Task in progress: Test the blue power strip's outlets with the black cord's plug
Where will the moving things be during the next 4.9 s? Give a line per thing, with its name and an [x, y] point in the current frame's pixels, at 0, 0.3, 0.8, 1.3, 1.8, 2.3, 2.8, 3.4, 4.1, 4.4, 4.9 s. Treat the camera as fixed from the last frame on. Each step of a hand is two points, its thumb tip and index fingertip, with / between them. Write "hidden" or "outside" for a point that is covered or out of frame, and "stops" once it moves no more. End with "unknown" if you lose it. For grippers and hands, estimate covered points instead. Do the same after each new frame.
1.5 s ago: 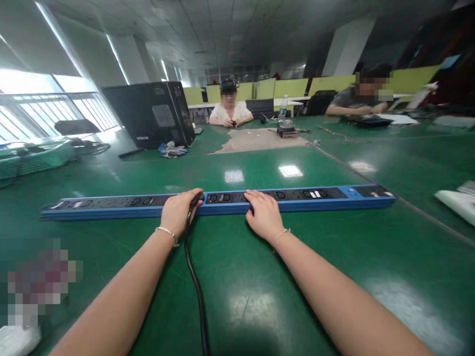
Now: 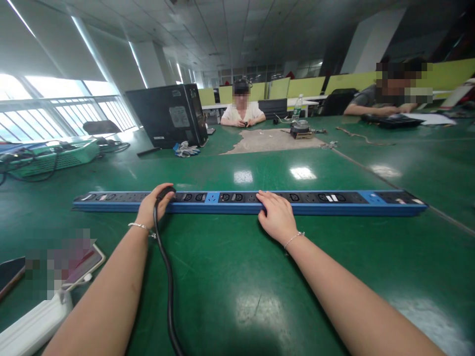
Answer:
black power cord with plug: [165, 192] [167, 193] [171, 197] [169, 197] [172, 197] [171, 198] [171, 197] [170, 170] [206, 194] [208, 196] [211, 197]
left hand: [172, 193]/[172, 186] [174, 194]/[174, 186] [175, 199]/[175, 190] [165, 199]/[174, 187] [177, 196]/[173, 200] [177, 195]/[173, 200] [176, 195]/[167, 202] [171, 166]/[160, 179] [207, 197]/[206, 197] [211, 199]/[210, 199] [214, 197]/[209, 200]

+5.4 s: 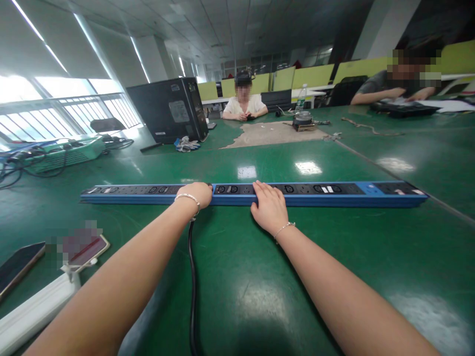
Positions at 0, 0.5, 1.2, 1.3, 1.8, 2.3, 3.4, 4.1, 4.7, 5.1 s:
black power cord with plug: [207, 189] [204, 188] [205, 187] [205, 187] [197, 157] [242, 183] [242, 185] [247, 188] [252, 190] [248, 185]
left hand: [213, 189]/[207, 193] [212, 186]/[203, 198] [214, 187]/[202, 197] [211, 186]/[200, 194] [202, 156]/[186, 168] [246, 180]/[234, 193] [248, 184]/[242, 193] unknown
right hand: [255, 201]/[253, 184] [252, 200]/[258, 184] [253, 201]/[258, 184] [252, 201]/[258, 184] [251, 201]/[258, 184] [251, 200]/[258, 184] [252, 201]/[258, 184] [254, 200]/[258, 186] [253, 194]/[252, 181] [246, 185]/[250, 185]

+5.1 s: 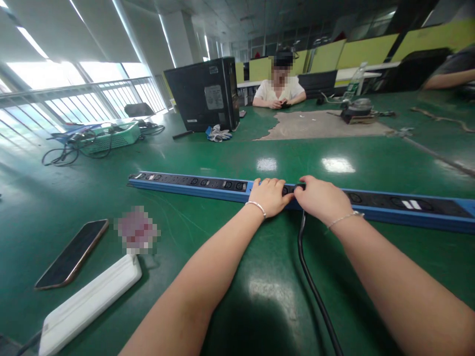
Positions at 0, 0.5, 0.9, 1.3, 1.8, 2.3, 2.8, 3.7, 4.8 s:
black power cord with plug: [301, 188] [301, 193] [302, 191] [302, 191] [303, 194] [303, 193] [339, 162] [380, 198] [382, 201]
left hand: [292, 195]/[284, 183] [292, 200]/[285, 185] [298, 203]/[285, 186] stops
right hand: [300, 188]/[301, 187] [298, 187]/[298, 188] [296, 191]/[297, 187] [299, 187]/[300, 186] [297, 187]/[310, 187] [298, 188]/[306, 188] [343, 157]/[349, 161] [381, 190]/[391, 191] [377, 194]/[383, 193]

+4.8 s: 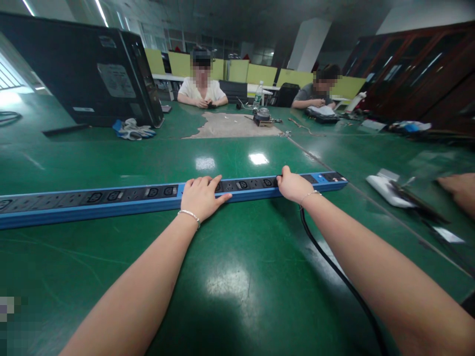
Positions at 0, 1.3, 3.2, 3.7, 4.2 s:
black power cord with plug: [282, 181] [317, 175] hidden [311, 177] [348, 147]
right hand: [279, 177]/[282, 176] [316, 170]/[318, 173] unknown

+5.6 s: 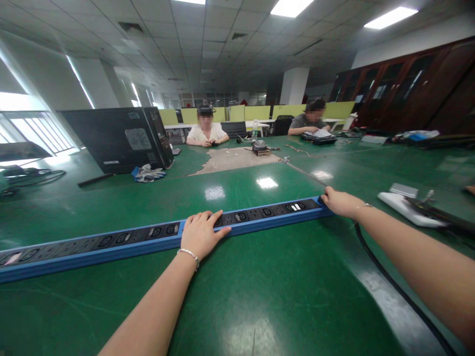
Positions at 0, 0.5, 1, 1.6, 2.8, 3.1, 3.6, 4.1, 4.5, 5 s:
black power cord with plug: [325, 200] [324, 199] [324, 200] [323, 202] [315, 199] [314, 201] [314, 202] [319, 200] [318, 201] [293, 193]
right hand: [321, 196]/[324, 198] [320, 194]/[323, 199] [319, 195]/[323, 199] [320, 195]/[325, 200] [311, 194]/[316, 195] [310, 197]/[315, 198] [309, 198]/[313, 200] [311, 199]/[314, 201] [311, 200]/[312, 200] [295, 190]/[294, 190]

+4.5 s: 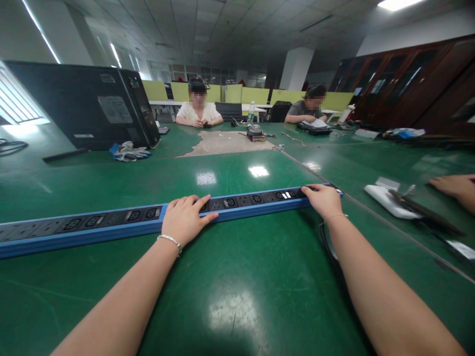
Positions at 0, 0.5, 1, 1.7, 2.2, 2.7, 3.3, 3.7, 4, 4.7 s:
black power cord with plug: [309, 190] [286, 180] [272, 194] [273, 197] [273, 199] [275, 200] [280, 190] [205, 189] [210, 199] [215, 205]
left hand: [216, 213]/[209, 197] [216, 213]/[209, 197] [216, 213]/[209, 197] [215, 214]/[208, 197] [270, 207]/[273, 188] [271, 199]/[276, 190] [278, 193]/[283, 181] [211, 191]/[212, 180] [213, 200]/[215, 189] [217, 204]/[220, 194]
right hand: [302, 188]/[303, 189] [288, 178]/[286, 178] [268, 191]/[270, 194] [278, 191]/[270, 190] [281, 203]/[270, 193] [279, 197]/[274, 196] [278, 195]/[272, 192] stops

